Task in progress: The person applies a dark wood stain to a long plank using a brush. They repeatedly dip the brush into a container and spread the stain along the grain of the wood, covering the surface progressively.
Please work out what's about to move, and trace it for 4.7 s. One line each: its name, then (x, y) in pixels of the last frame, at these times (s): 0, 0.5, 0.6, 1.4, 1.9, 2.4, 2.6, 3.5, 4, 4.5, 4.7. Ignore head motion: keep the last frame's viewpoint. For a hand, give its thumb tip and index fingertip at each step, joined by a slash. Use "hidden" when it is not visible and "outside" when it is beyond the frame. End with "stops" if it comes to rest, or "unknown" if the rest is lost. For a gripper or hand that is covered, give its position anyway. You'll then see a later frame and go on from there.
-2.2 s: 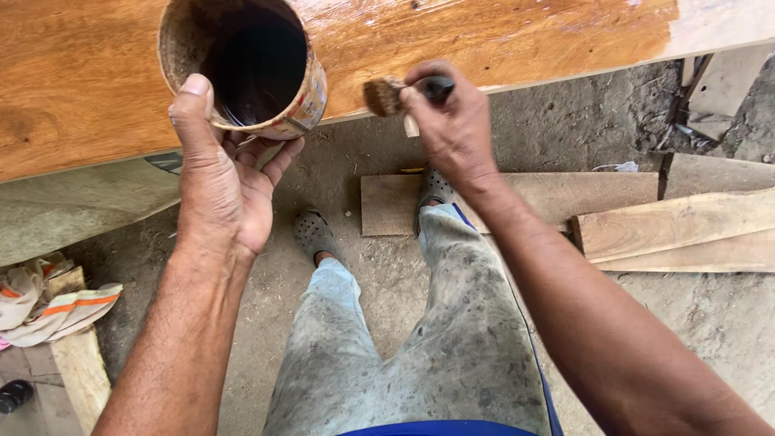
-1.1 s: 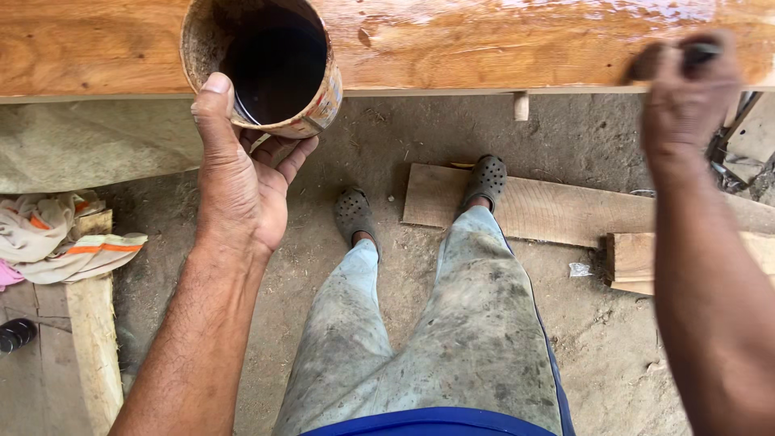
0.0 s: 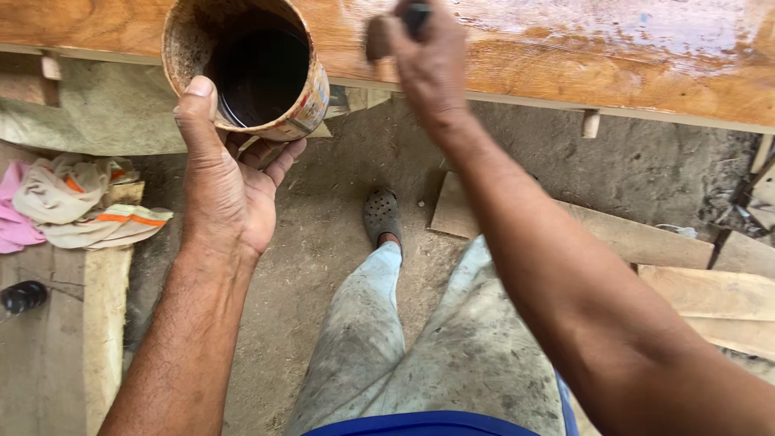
round container of wood stain: (246, 65) (244, 65) (249, 62) (189, 66) (141, 70) (150, 67) (249, 58) (514, 74) (517, 66) (521, 79) (485, 71)
paintbrush with black handle: (395, 29) (439, 10) outside (310, 81) (458, 76) (388, 35) (657, 68) outside (595, 162) (557, 136) (569, 109)
left hand: (198, 82)/(243, 89) (199, 86)/(246, 93) (200, 84)/(247, 90) (121, 93)/(193, 74) (66, 103)/(152, 81) (78, 101)/(160, 81) (191, 80)/(249, 74) (506, 81)/(477, 84) (515, 88)/(478, 73) (514, 104)/(485, 90) (477, 93)/(454, 83)
right hand: (407, 28)/(414, 33) outside/(441, 5) outside/(378, 3) (303, 81)/(308, 77) (446, 60)/(447, 66) (394, 22)/(402, 26) (665, 72)/(677, 78) outside (616, 166)/(614, 170) (560, 139)/(560, 133) (584, 116)/(592, 114)

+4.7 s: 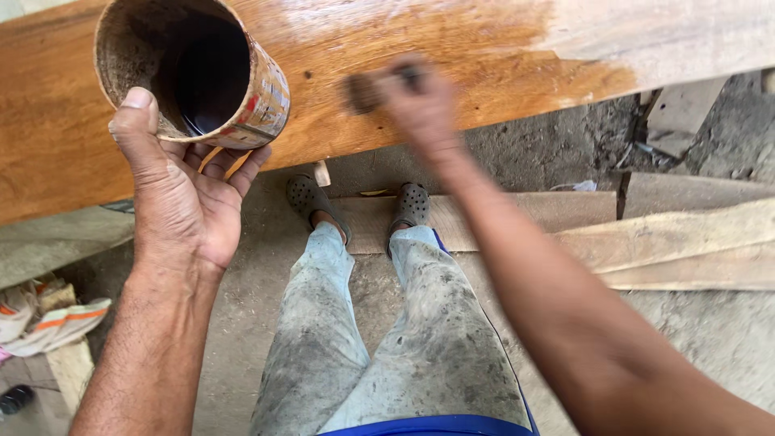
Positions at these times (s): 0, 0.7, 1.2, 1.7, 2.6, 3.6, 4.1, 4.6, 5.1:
round container of wood stain: (193, 70) (58, 118) outside outside (109, 83) (152, 87) (153, 88) (147, 90) (73, 101)
paintbrush with black handle: (383, 85) (348, 38) (206, 81) (434, 120) (359, 179) (410, 177) (389, 193) (489, 154) (502, 112)
left hand: (131, 95)/(204, 88) outside/(85, 138) outside outside (28, 125)/(132, 101) (80, 115)/(167, 108) (82, 118)/(168, 109) (71, 125)/(162, 112) outside/(97, 117)
right hand: (398, 88)/(407, 84) (357, 31)/(367, 31) (209, 85)/(210, 85) (425, 104)/(420, 110) (374, 185)/(377, 179) (413, 182)/(413, 178) (405, 208)/(398, 199) (473, 159)/(476, 156) (497, 114)/(495, 112)

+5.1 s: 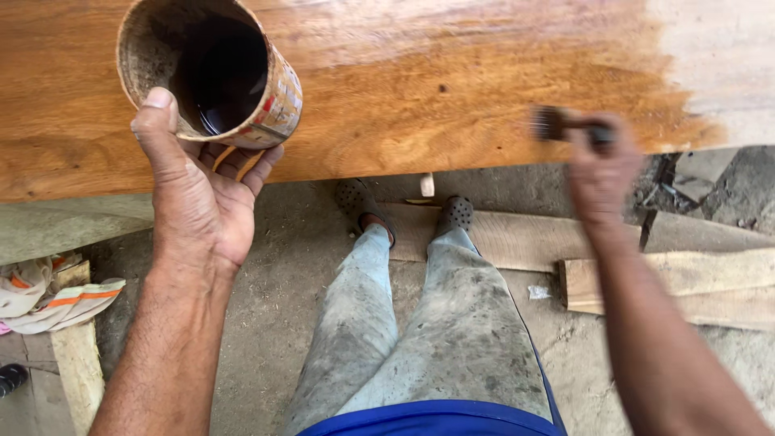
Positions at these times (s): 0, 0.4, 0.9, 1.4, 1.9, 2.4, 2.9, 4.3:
round container of wood stain: (209, 70) (67, 78) (72, 82) (146, 51) (334, 54) (444, 68) (476, 63) (599, 15)
paintbrush with black handle: (573, 126) (242, 141) (534, 98) (379, 41) (510, 127) (728, 146) (734, 84) outside
left hand: (153, 102)/(210, 90) outside/(76, 89) outside/(86, 107) (78, 80)/(154, 67) (304, 65)/(324, 74) (425, 81)/(416, 89) (460, 72)/(445, 76) (598, 4)/(544, 14)
right hand: (567, 127)/(565, 126) (259, 142)/(259, 138) (516, 79)/(513, 82) (393, 35)/(398, 36) (516, 145)/(517, 137) (705, 142)/(698, 140) (735, 75)/(741, 73) outside

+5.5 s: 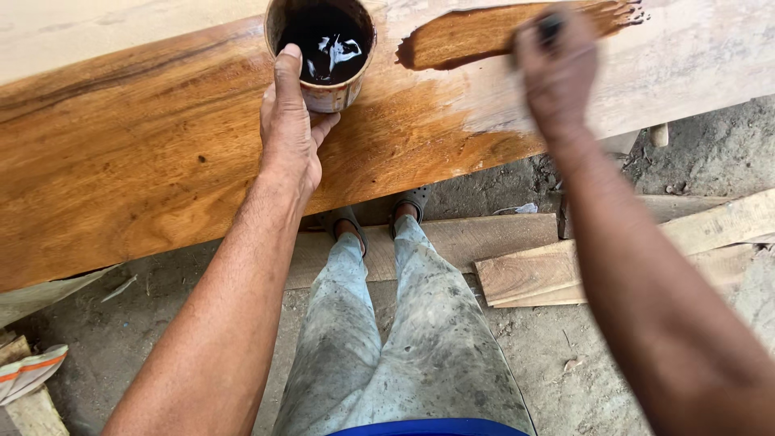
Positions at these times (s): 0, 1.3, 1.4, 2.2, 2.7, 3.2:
round container of wood stain: (320, 51) (274, 41) (267, 43) (257, 49) (240, 42) (220, 50)
paintbrush with black handle: (539, 33) hidden hidden hidden (429, 91) (438, 83)
left hand: (290, 56)/(296, 60) (241, 59)/(255, 67) (235, 63)/(250, 70) (220, 65)/(244, 79) (207, 56)/(231, 74) (180, 68)/(217, 83)

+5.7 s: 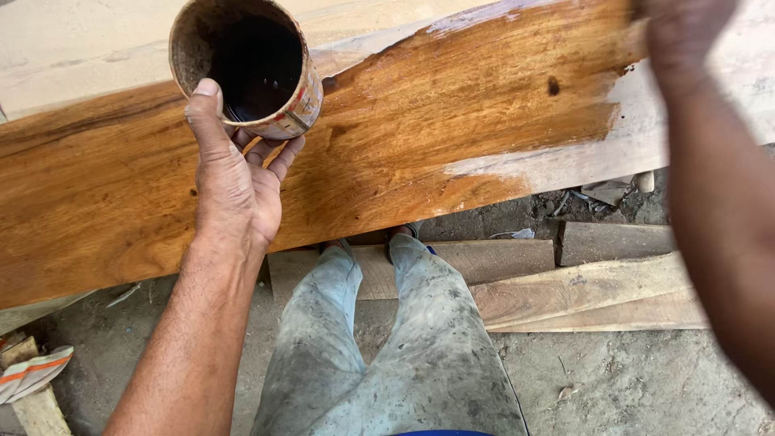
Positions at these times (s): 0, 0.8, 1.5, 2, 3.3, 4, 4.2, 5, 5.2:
round container of wood stain: (246, 65) (149, 92) (127, 76) (203, 48) (263, 26) (126, 106) (86, 119) (43, 121) (65, 100)
paintbrush with black handle: (638, 10) (467, 52) (305, 80) (718, 3) (603, 62) (625, 49) (416, 91) outside outside
left hand: (210, 91)/(232, 103) (89, 117)/(155, 117) (54, 100)/(141, 100) (149, 71)/(205, 75) (233, 59)/(247, 45) (72, 161)/(134, 129) (19, 165)/(102, 137) outside/(70, 139) outside/(92, 120)
right hand: outside (476, 40)/(485, 37) (302, 71)/(305, 74) (733, 9)/(742, 4) (599, 67)/(606, 63) (612, 37)/(612, 43) (421, 88)/(432, 83) outside outside

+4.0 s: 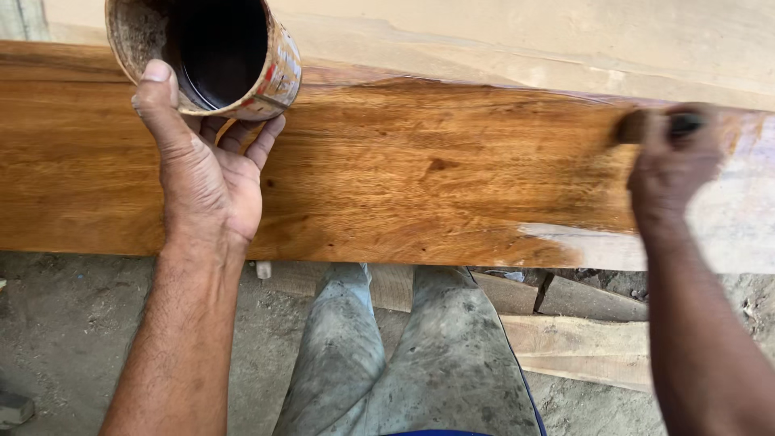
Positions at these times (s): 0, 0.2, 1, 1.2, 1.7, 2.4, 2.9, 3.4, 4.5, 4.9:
round container of wood stain: (203, 50) (156, 50) (111, 40) (143, 26) (238, 4) outside outside outside (50, 124) (23, 133)
paintbrush with black handle: (654, 126) (460, 111) (657, 24) (577, 39) (503, 29) (655, 25) outside (528, 25) (488, 34) (358, 84)
left hand: (156, 92)/(191, 72) (96, 81)/(154, 71) (42, 73)/(121, 64) (75, 56)/(151, 52) (189, 36)/(237, 31) (351, 7)/(334, 14) outside/(338, 5) outside/(313, 5) outside/(75, 148) outside/(41, 157)
right hand: (645, 112)/(644, 118) (466, 109)/(477, 107) outside/(663, 1) (566, 18)/(585, 25) outside/(513, 5) outside outside outside/(547, 8) (502, 8)/outside (352, 69)/(362, 75)

